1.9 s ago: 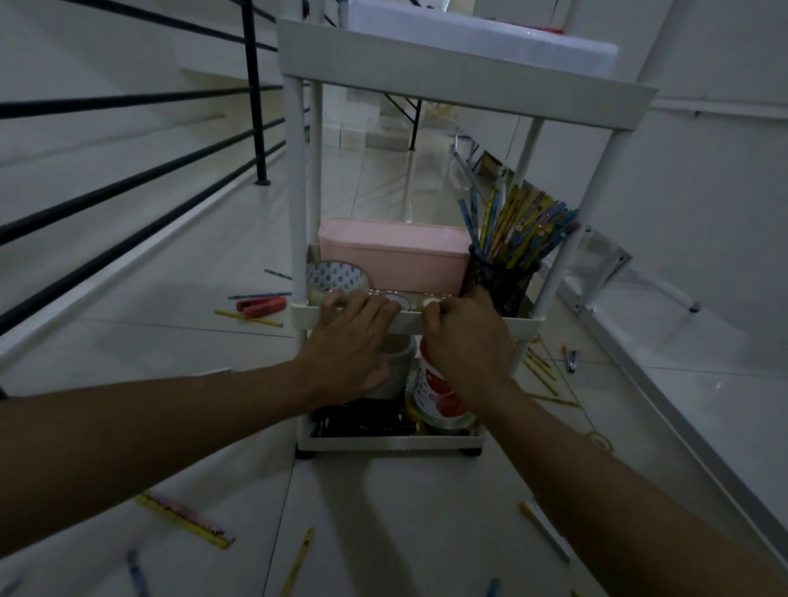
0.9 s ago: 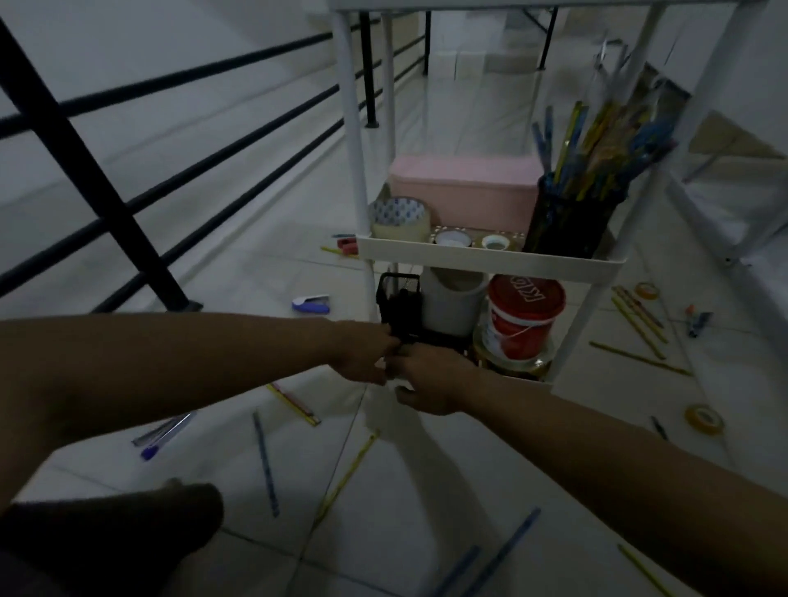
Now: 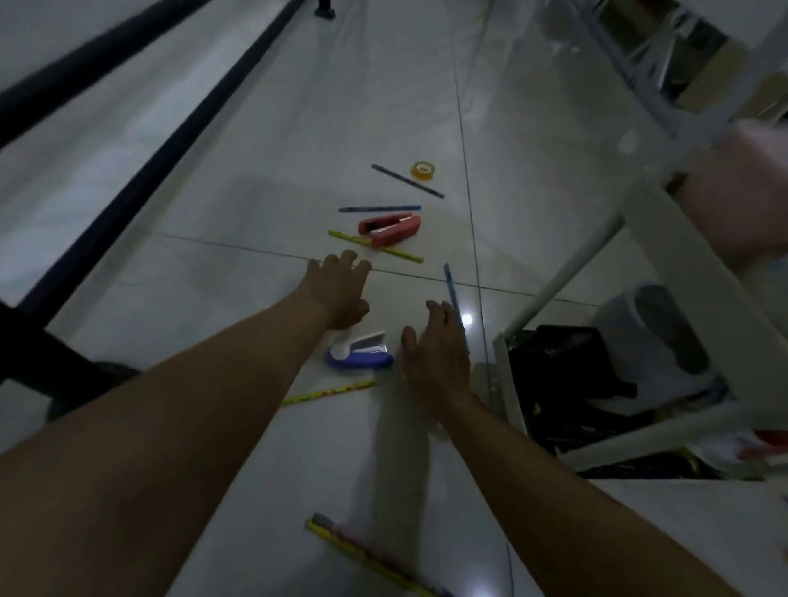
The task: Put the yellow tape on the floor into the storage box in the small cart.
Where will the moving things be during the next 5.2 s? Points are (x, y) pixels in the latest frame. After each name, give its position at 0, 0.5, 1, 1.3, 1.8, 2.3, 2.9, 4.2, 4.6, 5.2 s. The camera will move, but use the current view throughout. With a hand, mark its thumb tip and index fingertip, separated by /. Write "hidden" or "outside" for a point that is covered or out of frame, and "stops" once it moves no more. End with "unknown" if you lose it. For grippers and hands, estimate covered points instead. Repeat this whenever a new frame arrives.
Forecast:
small yellow tape roll: (422, 170) (422, 170) (422, 170) (417, 176) (410, 193) (384, 268) (463, 338) outside outside outside
left hand: (369, 300)/(368, 258) (374, 267)/(331, 233) (372, 265)/(332, 236) (372, 265)/(330, 233) (375, 268)/(334, 238) (351, 242)/(344, 256) (440, 335)/(438, 328) outside outside outside
right hand: (410, 327)/(430, 299) (390, 203)/(403, 183) (402, 181)/(413, 171) (419, 183)/(419, 170) (409, 192)/(414, 187) (378, 271)/(382, 256) (455, 410)/(460, 313) outside outside outside

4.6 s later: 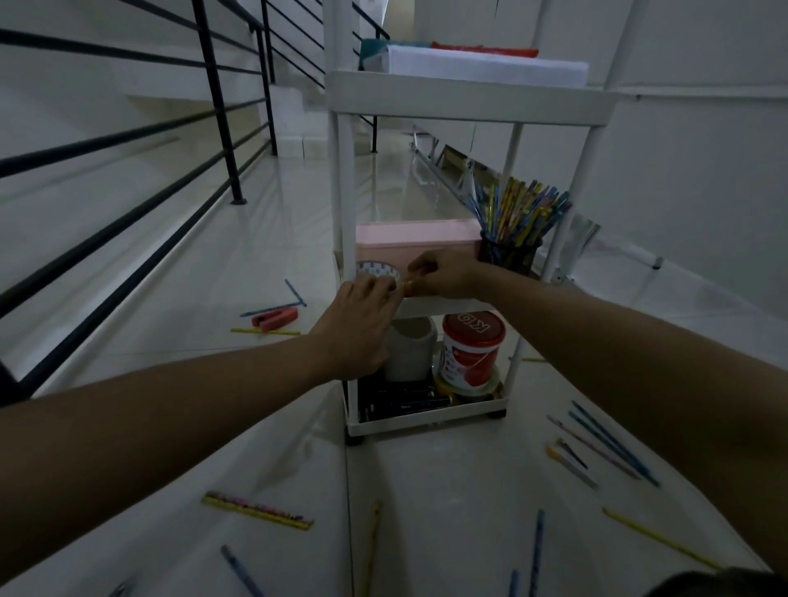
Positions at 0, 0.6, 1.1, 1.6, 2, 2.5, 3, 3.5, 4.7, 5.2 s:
small yellow tape roll: (599, 391) (599, 391) (599, 391) (599, 391) (599, 391) (599, 391) (595, 385) (597, 391) (499, 297) (427, 271)
left hand: (388, 343)/(400, 286) (387, 346)/(399, 286) (408, 366)/(429, 324) (484, 397)/(507, 371) (546, 416)/(557, 393) (573, 451)/(567, 398) (574, 476)/(559, 411) (570, 475)/(565, 400) (513, 313)/(499, 273) (431, 283)/(417, 252)
right hand: (402, 287)/(410, 268) (404, 280)/(406, 284) (461, 263)/(464, 267) (541, 350)/(543, 348) (591, 390)/(609, 390) (617, 427)/(601, 404) (593, 408)/(581, 387) (607, 388)/(598, 370) (517, 286)/(511, 286) (472, 295)/(455, 283)

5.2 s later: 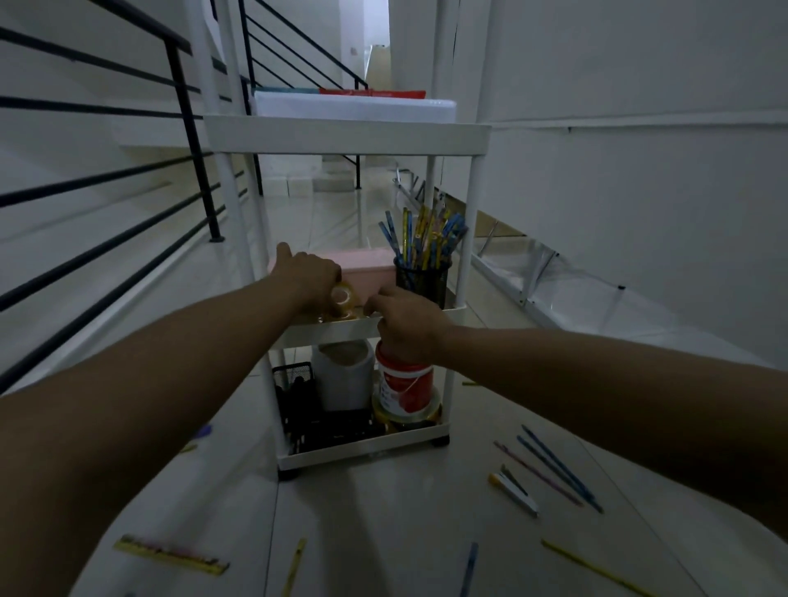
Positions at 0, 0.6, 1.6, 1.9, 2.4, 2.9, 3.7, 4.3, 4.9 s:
small yellow tape roll: (485, 333) (485, 333) (485, 333) (485, 333) (485, 333) (485, 333) (498, 332) (512, 332) (458, 412)
left hand: (344, 308)/(334, 279) (341, 312)/(341, 282) (502, 410)/(508, 385) (514, 414)/(503, 392) (506, 426)/(493, 374) (505, 424)/(484, 371) (505, 423)/(486, 368) (508, 414)/(514, 390) (406, 424)/(413, 415)
right hand: (377, 319)/(365, 308) (385, 339)/(379, 316) (540, 390)/(533, 374) (523, 385)/(516, 376) (513, 382)/(507, 359) (476, 347)/(480, 333) (502, 337)/(496, 331) (513, 330)/(517, 322) (460, 428)/(476, 413)

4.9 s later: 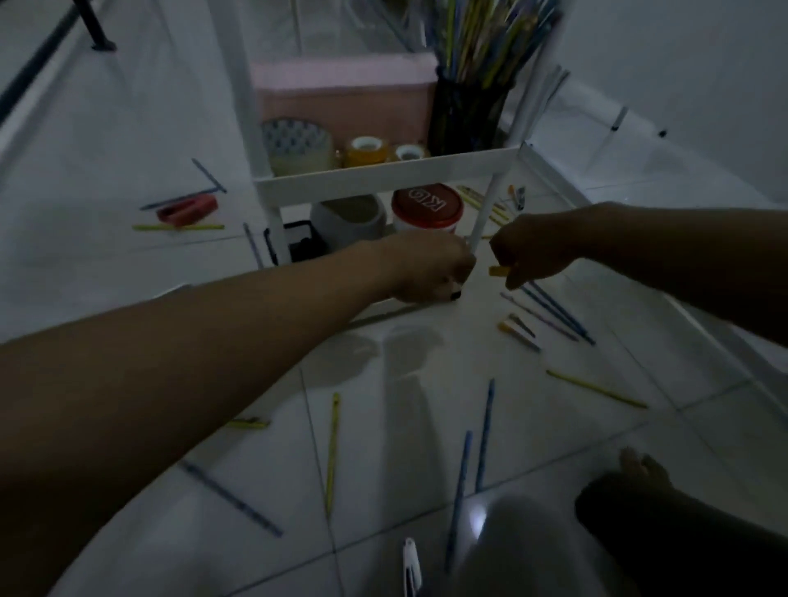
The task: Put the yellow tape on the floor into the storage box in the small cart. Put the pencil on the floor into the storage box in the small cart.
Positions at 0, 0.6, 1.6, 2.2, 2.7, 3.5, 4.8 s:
small yellow tape roll: (499, 270) (412, 219) (423, 136) (409, 146) stops
left hand: (456, 286)/(460, 276) (351, 223)/(357, 191) (392, 211)/(368, 139) (395, 214)/(371, 148) (427, 240)/(431, 198) (485, 340)/(483, 324) (511, 412)/(520, 370)
right hand: (507, 286)/(519, 271) (406, 242)/(389, 201) (412, 151)/(422, 118) (394, 149)/(412, 114) (435, 223)/(433, 180) (541, 348)/(534, 330) (560, 388)/(537, 331)

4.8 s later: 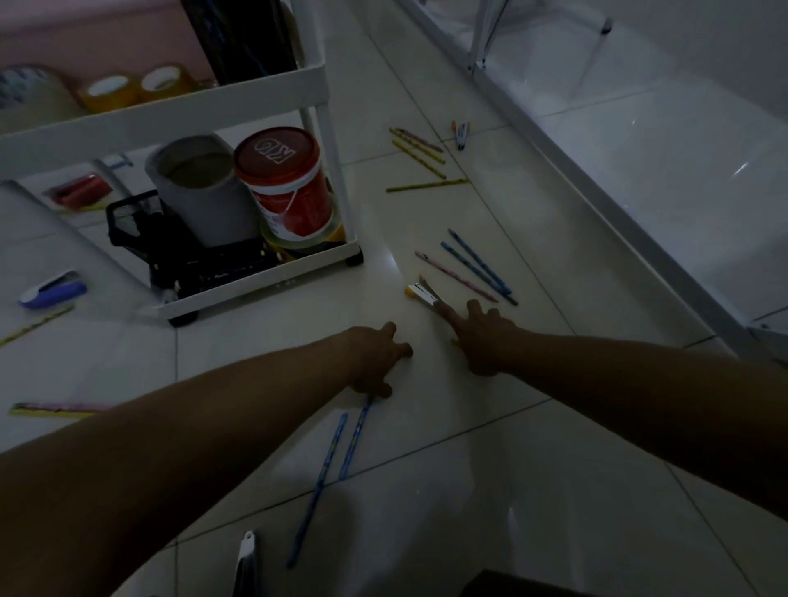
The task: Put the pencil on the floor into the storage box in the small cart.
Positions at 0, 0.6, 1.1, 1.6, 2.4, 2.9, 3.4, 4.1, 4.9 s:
yellow pencil: hidden (436, 368) (344, 357) (249, 370) (247, 381) (284, 309) (280, 179) hidden hidden
yellow pencil: (162, 470) (162, 470) (162, 470) (162, 470) (169, 483) (211, 403) (197, 137) hidden hidden
pair of blue pencils: (337, 462) (337, 462) (337, 462) (337, 462) (296, 483) (314, 333) (372, 227) hidden hidden
left hand: (392, 391)/(415, 341) (392, 376)/(393, 320) (334, 378)/(332, 389) (253, 396)/(243, 386) (225, 415)/(228, 381) (279, 345)/(275, 325) (281, 192)/(303, 192) unknown
right hand: (465, 358)/(439, 295) (414, 333)/(414, 293) (340, 356)/(358, 350) (363, 434)/(332, 417) (312, 451)/(316, 438) (346, 356)/(344, 332) (369, 228)/(366, 235) unknown

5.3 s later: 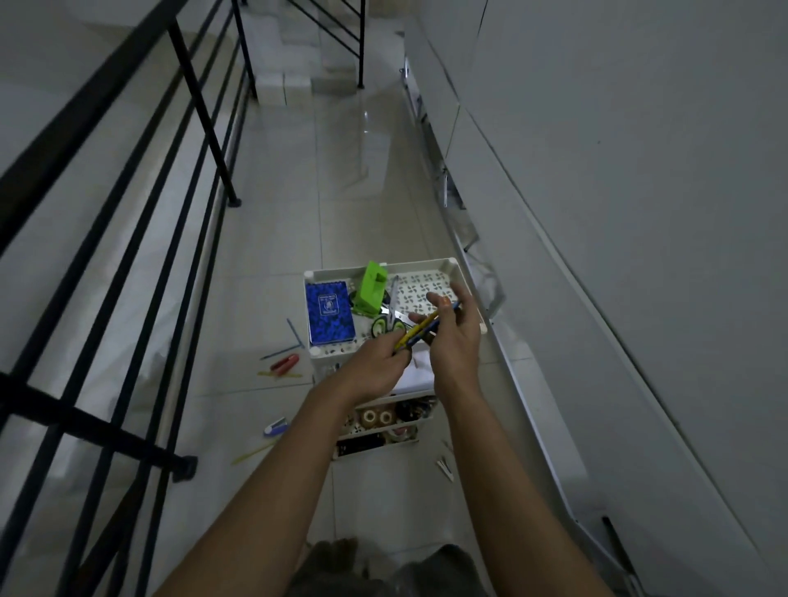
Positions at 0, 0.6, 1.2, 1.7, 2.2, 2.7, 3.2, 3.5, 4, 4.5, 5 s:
yellow pencil: (411, 335) (409, 297) (388, 323) (377, 336) (372, 341) (362, 343) (352, 345) (341, 348) stops
yellow pencil: (408, 338) (407, 297) (388, 322) (378, 335) (373, 340) (362, 343) (352, 345) hidden hidden hidden hidden
pair of blue pencils: (424, 329) (420, 293) (394, 326) (380, 341) (373, 345) (363, 347) (354, 349) (346, 350) stops
left hand: (405, 350)/(413, 353) (407, 312)/(413, 304) (383, 340)/(385, 320) (367, 342)/(365, 329) (359, 353)/(360, 331) (351, 366)/(351, 331) (340, 358)/(342, 339) (336, 363)/(343, 344) (327, 365)/(333, 335) (300, 404)/(301, 387) (314, 532)/(316, 525)
right hand: (445, 301)/(447, 281) (411, 281)/(419, 287) (401, 317)/(408, 317) (395, 335)/(388, 333) (385, 346)/(384, 340) (379, 353)/(374, 334) (378, 361)/(370, 341) (372, 363)/(365, 343) (365, 365)/(360, 341) (348, 399)/(348, 380) (349, 504)/(350, 493)

